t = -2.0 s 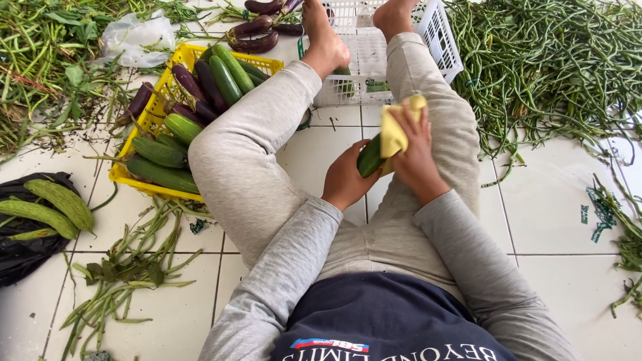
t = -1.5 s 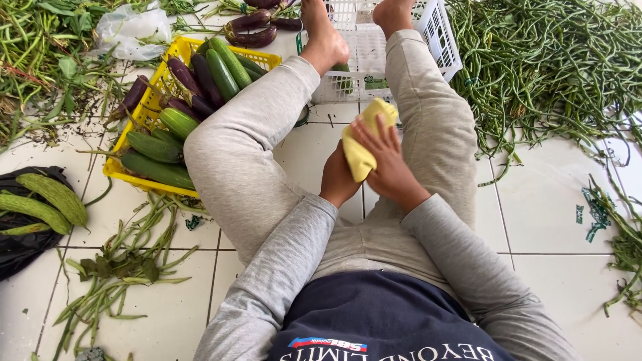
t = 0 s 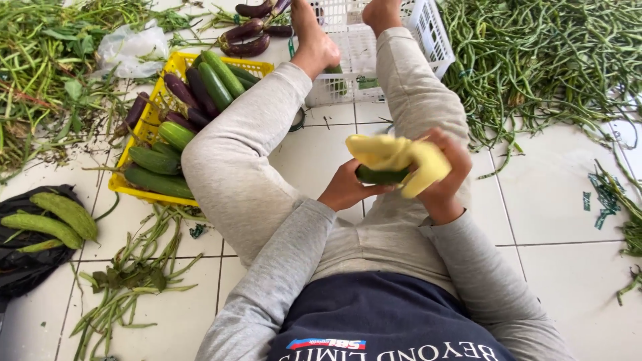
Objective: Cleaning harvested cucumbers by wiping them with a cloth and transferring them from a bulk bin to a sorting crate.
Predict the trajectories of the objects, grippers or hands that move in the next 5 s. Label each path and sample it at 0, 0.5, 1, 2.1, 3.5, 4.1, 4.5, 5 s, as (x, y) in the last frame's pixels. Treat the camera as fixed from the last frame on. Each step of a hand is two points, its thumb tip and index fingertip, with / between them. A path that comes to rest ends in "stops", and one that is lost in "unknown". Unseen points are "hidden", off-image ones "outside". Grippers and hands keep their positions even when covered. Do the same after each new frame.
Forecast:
yellow cloth: (401, 156) (418, 156) (452, 164) (404, 167) (345, 90) (391, 41) (386, 33) (340, 28)
large green cucumber: (381, 174) (397, 176) (436, 189) (399, 196) (303, 69) (329, 20) (367, 44) (318, 25)
left hand: (389, 190)/(380, 170) (394, 192)/(386, 163) (417, 214)/(409, 187) (385, 220)/(378, 201) (327, 80)/(297, 59) (343, 19)/(312, 6) (372, 58)/(359, 32) (321, 22)/(301, 10)
right hand: (404, 167)/(422, 157) (425, 159)/(437, 149) (503, 152)/(500, 157) (441, 149)/(438, 156) (333, 109)/(327, 69) (422, 25)/(405, 26) (404, 36)/(386, 41) (345, 21)/(328, 30)

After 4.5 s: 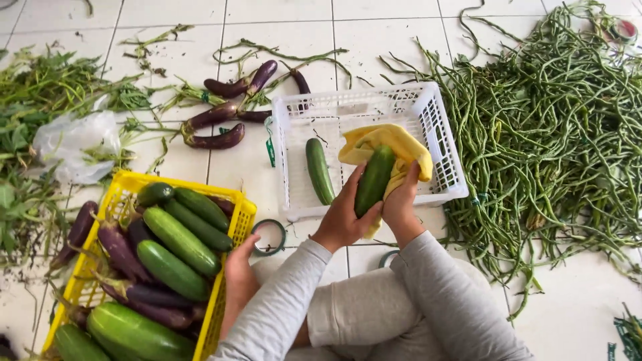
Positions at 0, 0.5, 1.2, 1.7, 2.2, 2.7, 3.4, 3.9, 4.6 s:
yellow cloth: (396, 146) (340, 188) (359, 183) (409, 145) (346, 173) (370, 141) (379, 148) (383, 164) (385, 133)
large green cucumber: (374, 180) (308, 157) (330, 154) (384, 163) (306, 141) (379, 179) (369, 199) (329, 151) (376, 188)
left hand: (381, 204)/(363, 161) (311, 159)/(284, 131) (337, 150)/(312, 124) (382, 181)/(380, 147) (300, 135)/(276, 120) (390, 179)/(379, 155) (370, 186)/(367, 174) (303, 144)/(337, 145) (381, 178)/(379, 169)
right hand: (421, 161)/(396, 152) (347, 195)/(322, 173) (378, 179)/(344, 176) (448, 149)/(401, 141) (354, 183)/(336, 199) (406, 144)/(381, 152) (383, 144)/(392, 144) (369, 154)/(371, 154) (423, 138)/(399, 130)

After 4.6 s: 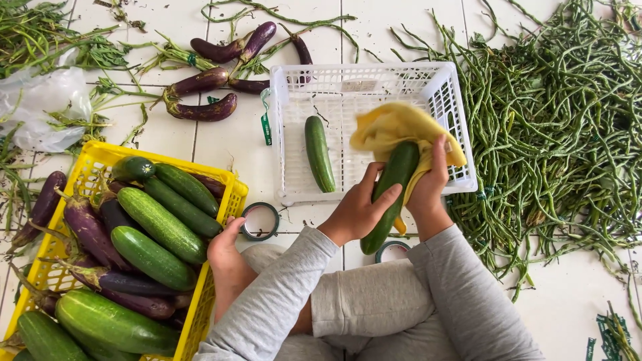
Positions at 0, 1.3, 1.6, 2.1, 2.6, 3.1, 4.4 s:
yellow cloth: (403, 130) (339, 187) (366, 195) (347, 203) (377, 166) (374, 165) (366, 190)
large green cucumber: (390, 196) (278, 133) (354, 144) (324, 132) (312, 142) (323, 152) (320, 146)
left hand: (399, 187)/(394, 173) (274, 127)/(271, 118) (376, 172)/(347, 129) (339, 139)/(320, 127) (327, 151)/(318, 126) (332, 164)/(313, 173) (282, 200)/(275, 186)
right hand: (446, 141)/(418, 129) (348, 172)/(325, 170) (384, 154)/(353, 156) (359, 163)/(345, 176) (409, 150)/(392, 149) (399, 150)/(382, 150) (380, 173)/(370, 165)

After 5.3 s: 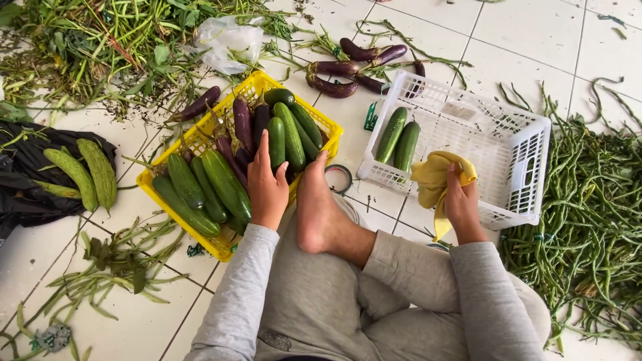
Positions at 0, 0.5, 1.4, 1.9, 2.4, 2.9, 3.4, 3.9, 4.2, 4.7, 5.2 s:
yellow cloth: (438, 178) (449, 176) (470, 160) (443, 165) (459, 176) (506, 157) (487, 161) (485, 141) (493, 147) (488, 149) (475, 157)
green cucumber: (276, 142) (371, 133) (462, 141) (431, 171) (434, 153) (459, 175) (458, 178) (463, 178) (465, 177) (459, 174) (454, 168)
left hand: (286, 162)/(264, 132) (385, 146)/(348, 102) (461, 141)/(461, 129) (417, 145)/(454, 133) (411, 148)/(428, 125) (448, 181)/(446, 168) (451, 180)/(449, 169) (456, 186)/(449, 181) (460, 183)/(453, 174) (455, 181)/(447, 175) (447, 175)/(445, 158)
right hand: (452, 165)/(444, 157) (473, 169)/(466, 160) (490, 158)/(467, 145) (453, 146)/(436, 149) (491, 161)/(468, 158) (510, 155)/(513, 158) (519, 153)/(512, 140) (526, 143)/(507, 155) (540, 153)/(519, 165) (521, 146)/(506, 157) (513, 153)/(493, 156)

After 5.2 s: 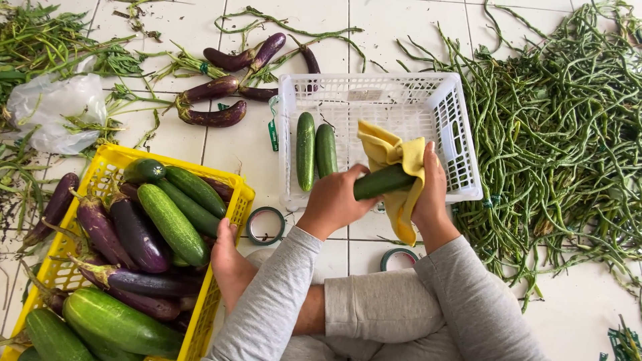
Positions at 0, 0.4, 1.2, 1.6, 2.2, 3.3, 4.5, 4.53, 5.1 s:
yellow cloth: (396, 162) (392, 159) (125, 283) (484, 110) outside (144, 355) (613, 243) (587, 220) (617, 137)
green cucumber: (381, 182) (357, 165) (318, 179) (324, 189) (327, 189) (329, 184) (337, 172) (342, 172) (343, 169)
left hand: (376, 199)/(366, 177) (368, 179)/(350, 159) (320, 197)/(294, 188) (326, 209)/(307, 204) (329, 210)/(309, 200) (332, 201)/(309, 199) (341, 188)/(320, 189) (346, 187)/(324, 187) (347, 185)/(326, 179)
right hand: (432, 148)/(414, 154) (382, 176)/(408, 140) (213, 349)/(195, 295) (492, 175)/(500, 158) outside (254, 278)/(236, 267) (608, 193)/(600, 183) (576, 182)/(575, 173) (615, 175)/(619, 162)

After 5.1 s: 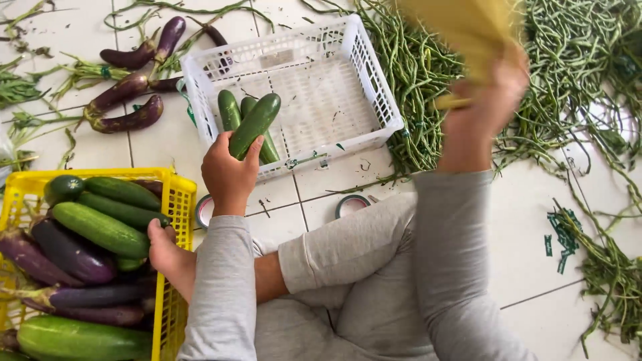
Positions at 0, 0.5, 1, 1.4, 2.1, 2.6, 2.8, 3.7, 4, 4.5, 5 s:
yellow cloth: (469, 35) (333, 100) (395, 30) (222, 130) (328, 51) outside (102, 219) (58, 150) (352, 129) (119, 338) (464, 131)
green cucumber: (254, 125) (256, 148) (272, 139) (280, 146) (282, 142) (282, 151) (264, 162) (268, 152) (288, 147) (281, 153) (281, 149)
left hand: (261, 140)/(240, 139) (278, 151)/(256, 144) (275, 156)/(253, 144) (280, 161)/(263, 153) (285, 155)/(266, 155) (285, 161)/(264, 162) (232, 167)/(195, 167) (257, 158)/(210, 145) (291, 156)/(272, 157) (283, 163)/(265, 164) (286, 162)/(269, 160)
right hand: (475, 70)/(477, 59) (309, 160)/(294, 160) (428, 86)/(428, 97) (256, 190)/(245, 195) (317, 72)/(307, 67) outside (210, 156)/(193, 153) (195, 150)/(177, 143) (300, 75)/(300, 75) (192, 238)/(167, 237) (455, 87)/(449, 95)

